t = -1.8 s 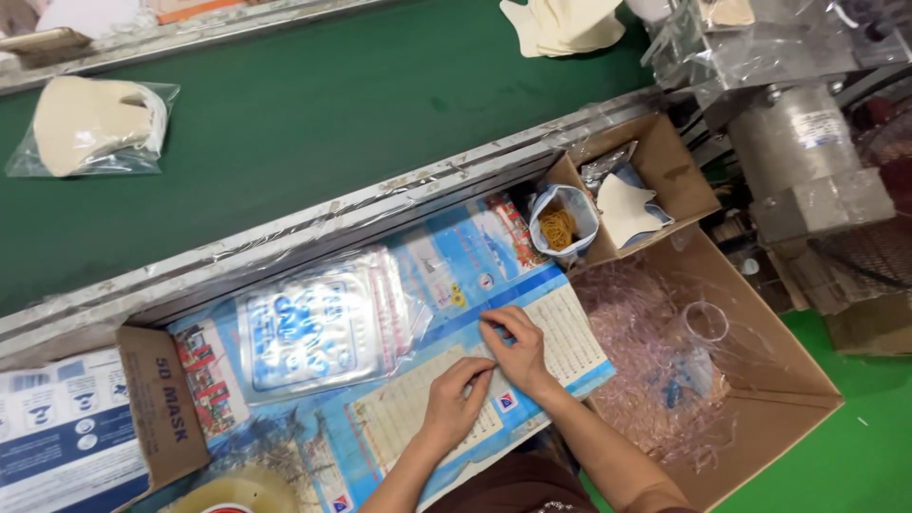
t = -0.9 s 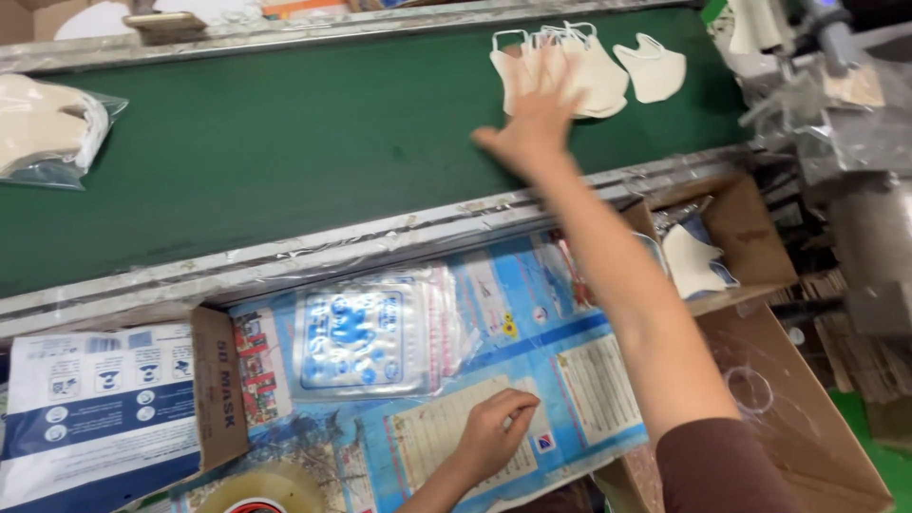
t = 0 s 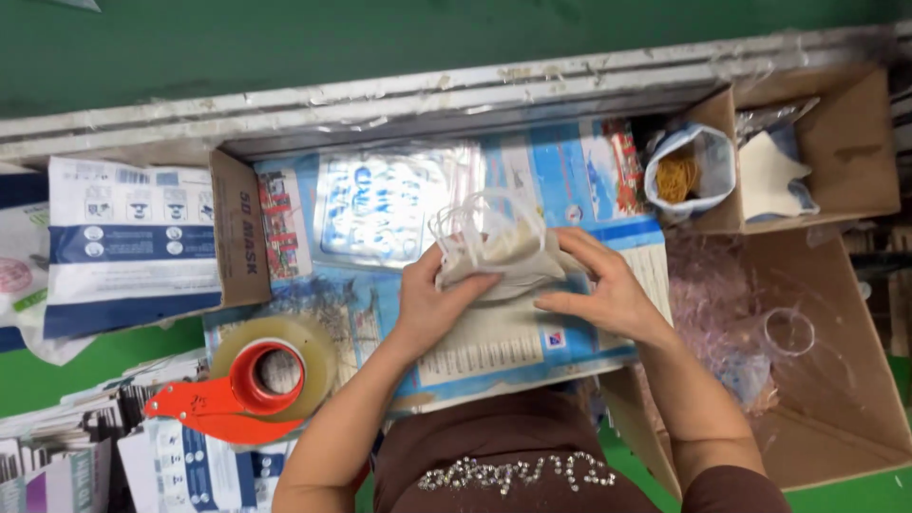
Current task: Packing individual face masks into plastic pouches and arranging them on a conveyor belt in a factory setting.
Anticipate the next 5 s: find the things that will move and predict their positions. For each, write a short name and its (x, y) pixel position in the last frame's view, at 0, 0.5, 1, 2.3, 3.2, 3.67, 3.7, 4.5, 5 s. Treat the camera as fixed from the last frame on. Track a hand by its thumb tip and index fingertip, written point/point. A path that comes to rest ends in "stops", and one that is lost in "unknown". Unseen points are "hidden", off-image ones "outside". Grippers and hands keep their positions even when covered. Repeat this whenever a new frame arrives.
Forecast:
stack of cream face masks: (499, 256) (543, 360) (535, 341) (481, 196) (531, 375) (517, 372) (513, 373) (511, 410) (550, 511)
clear plastic pouch: hidden hidden hidden (388, 198) (489, 384) (510, 387) (507, 387) (505, 357) (528, 382)
left hand: (494, 281)/(481, 238) (430, 352)/(493, 290) (508, 353)/(517, 322) (417, 197)/(413, 195) (544, 376)/(555, 343) (526, 367)/(510, 332) (530, 369)/(512, 334) (499, 315)/(513, 307) (527, 351)/(518, 270)
right hand: (541, 304)/(539, 239) (538, 346)/(539, 305) (520, 330)/(519, 287) (475, 222)/(479, 195) (507, 369)/(496, 337) (539, 356)/(535, 348) (536, 354)/(539, 350) (538, 333)/(552, 302) (528, 294)/(530, 266)

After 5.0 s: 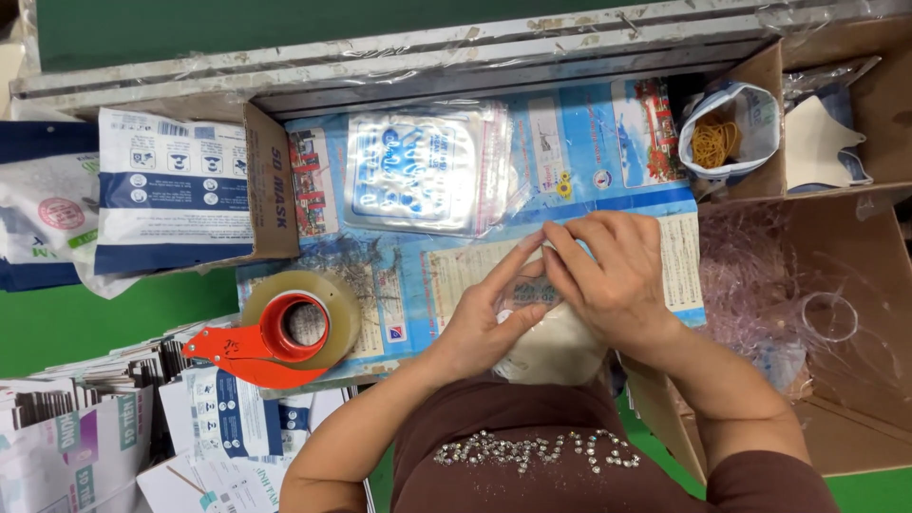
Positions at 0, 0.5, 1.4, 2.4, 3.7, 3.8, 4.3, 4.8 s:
stack of cream face masks: hidden (551, 293) (665, 316) outside stops
clear plastic pouch: (544, 325) (535, 309) (591, 359) outside stops
left hand: (546, 311)/(540, 231) (523, 295)/(533, 252) (496, 321)/(514, 328) (362, 51)/(320, 12) (588, 271)/(594, 258) (587, 270)/(593, 258) (584, 269)/(589, 261) (583, 270)/(587, 262)
right hand: (549, 254)/(552, 224) outside (621, 308)/(612, 304) (602, 223)/(603, 208) (592, 232)/(597, 222) (592, 232)/(597, 222) (585, 142)/(608, 99) outside

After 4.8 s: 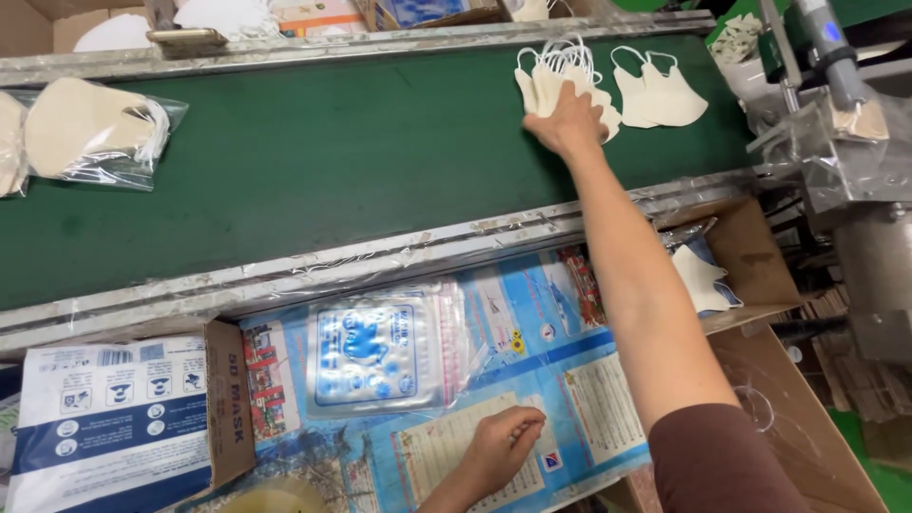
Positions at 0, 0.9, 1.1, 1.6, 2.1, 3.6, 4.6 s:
stack of cream face masks: (566, 88) (486, 421) (493, 420) (503, 465) (511, 476) (488, 388) (500, 493)
clear plastic pouch: hidden hidden hidden hidden hidden (423, 440) (493, 497)
left hand: (539, 429)/(540, 419) (487, 454)/(461, 391) (482, 467)/(458, 407) (498, 489)/(495, 450) (507, 483)/(502, 448) (458, 436)/(457, 423) (512, 461)/(501, 446)
right hand: (528, 125)/(565, 90) (508, 455)/(506, 379) (523, 451)/(515, 418) (513, 466)/(511, 415) (504, 475)/(497, 425) (473, 412)/(470, 383) (500, 468)/(499, 448)

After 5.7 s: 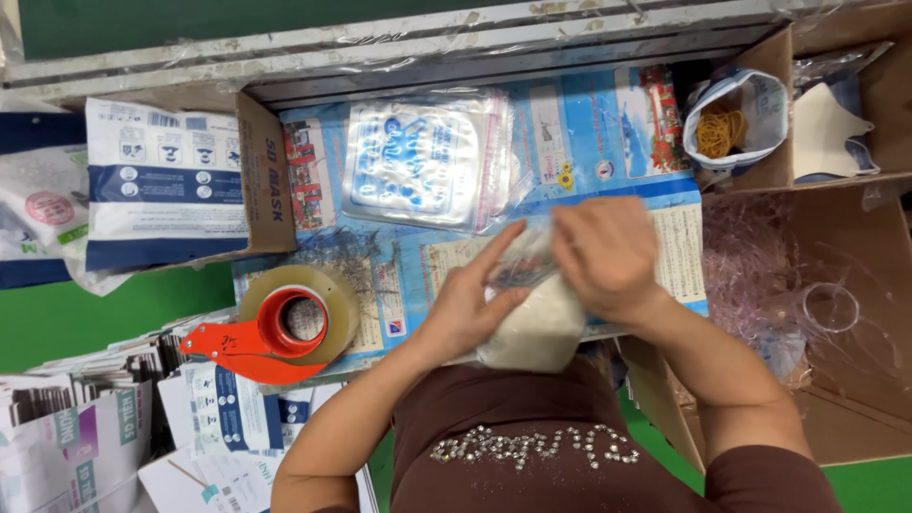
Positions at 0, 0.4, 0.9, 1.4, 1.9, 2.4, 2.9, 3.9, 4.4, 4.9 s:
stack of cream face masks: (539, 321) (555, 308) (584, 334) (576, 361) (527, 224) outside outside outside hidden hidden
stack of cream face masks: hidden hidden hidden hidden outside outside outside outside outside (541, 120)
clear plastic pouch: (532, 304) (549, 295) (581, 316) (569, 358) (517, 227) outside outside outside hidden hidden
left hand: (527, 296)/(519, 219) (528, 265)/(548, 252) (549, 286)/(571, 274) (492, 315)/(503, 324) (460, 212)/(460, 205) (544, 213)/(553, 202) (560, 258)/(566, 248) (575, 260)/(581, 253) (578, 261)/(584, 256) (496, 195)/(498, 153)
right hand: (559, 228)/(566, 211) (818, 299)/(810, 319) (626, 309)/(615, 280) (637, 308)/(621, 313) (675, 208)/(685, 192) (573, 220)/(570, 206) outside outside outside (595, 153)/(589, 111)

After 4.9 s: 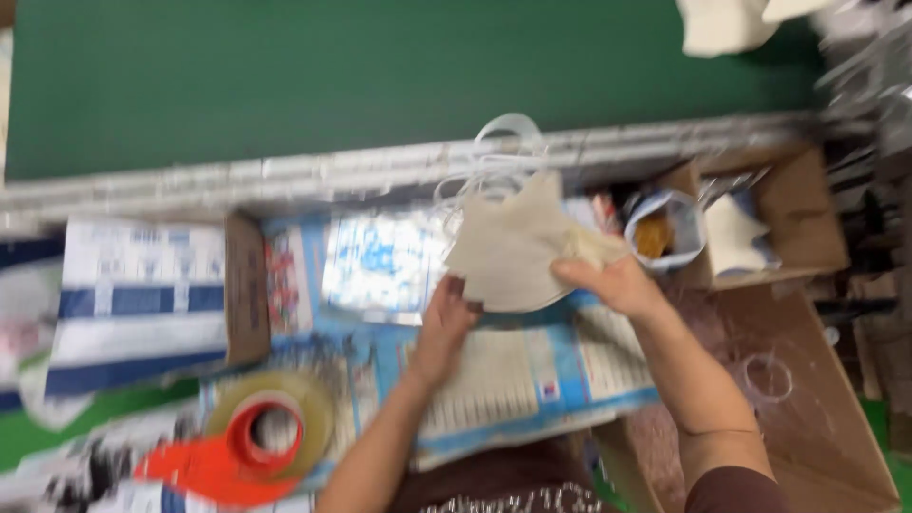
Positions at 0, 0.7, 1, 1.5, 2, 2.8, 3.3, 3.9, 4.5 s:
stack of cream face masks: (516, 249) (513, 390) (500, 390) (507, 427) (502, 267) (501, 311) (519, 387) (518, 413) (497, 414)
clear plastic pouch: hidden hidden hidden hidden (379, 269) (398, 356) (463, 428) (482, 441) (493, 426)
left hand: (477, 308)/(473, 269) (421, 425)/(458, 344) (497, 413)/(490, 362) (495, 434)/(505, 404) (429, 281)/(409, 259) (456, 347)/(457, 339) (505, 417)/(493, 388) (506, 451)/(500, 404) (505, 444)/(497, 377)
right hand: (559, 271)/(549, 236) (536, 420)/(531, 362) (513, 390)/(509, 343) (500, 406)/(494, 354) (485, 287)/(479, 272) (494, 327)/(487, 301) (492, 403)/(484, 363) (498, 416)/(485, 389) (510, 409)/(501, 388)

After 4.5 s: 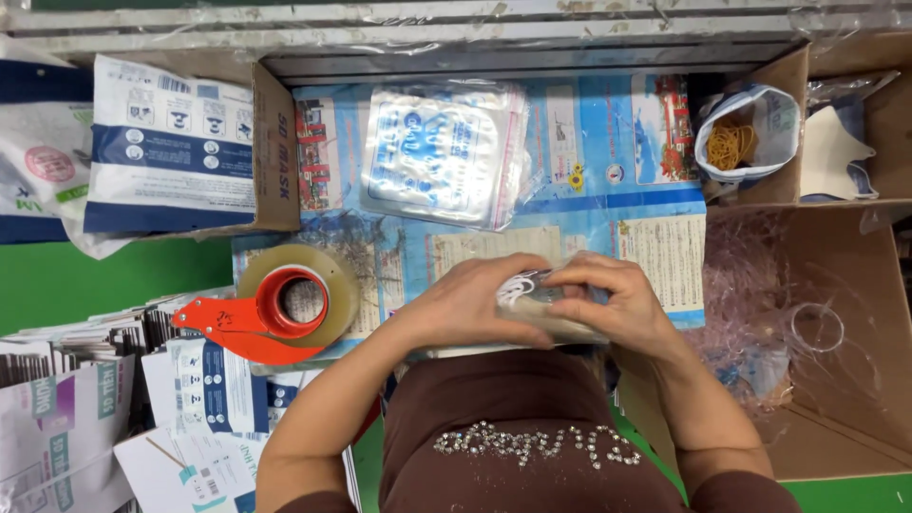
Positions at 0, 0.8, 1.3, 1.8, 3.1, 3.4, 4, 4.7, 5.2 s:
stack of cream face masks: (544, 305) (542, 328) (538, 328) (554, 307) (584, 254) outside stops
clear plastic pouch: (539, 316) (536, 316) (533, 313) (547, 296) (574, 255) outside stops
left hand: (545, 337)/(546, 273) (530, 287)/(538, 220) (527, 291)/(529, 214) (549, 270)/(567, 243) (511, 249)/(513, 234) (409, 97)/(358, 37) (582, 457)/(610, 427) (636, 258)/(643, 249) (563, 277)/(568, 273)
right hand: (553, 307)/(547, 286) (548, 242)/(549, 214) (551, 226)/(552, 216) (751, 341)/(749, 344) (700, 221)/(707, 207) (664, 219)/(663, 205) (619, 164)/(619, 150) (663, 98)/(673, 71) outside

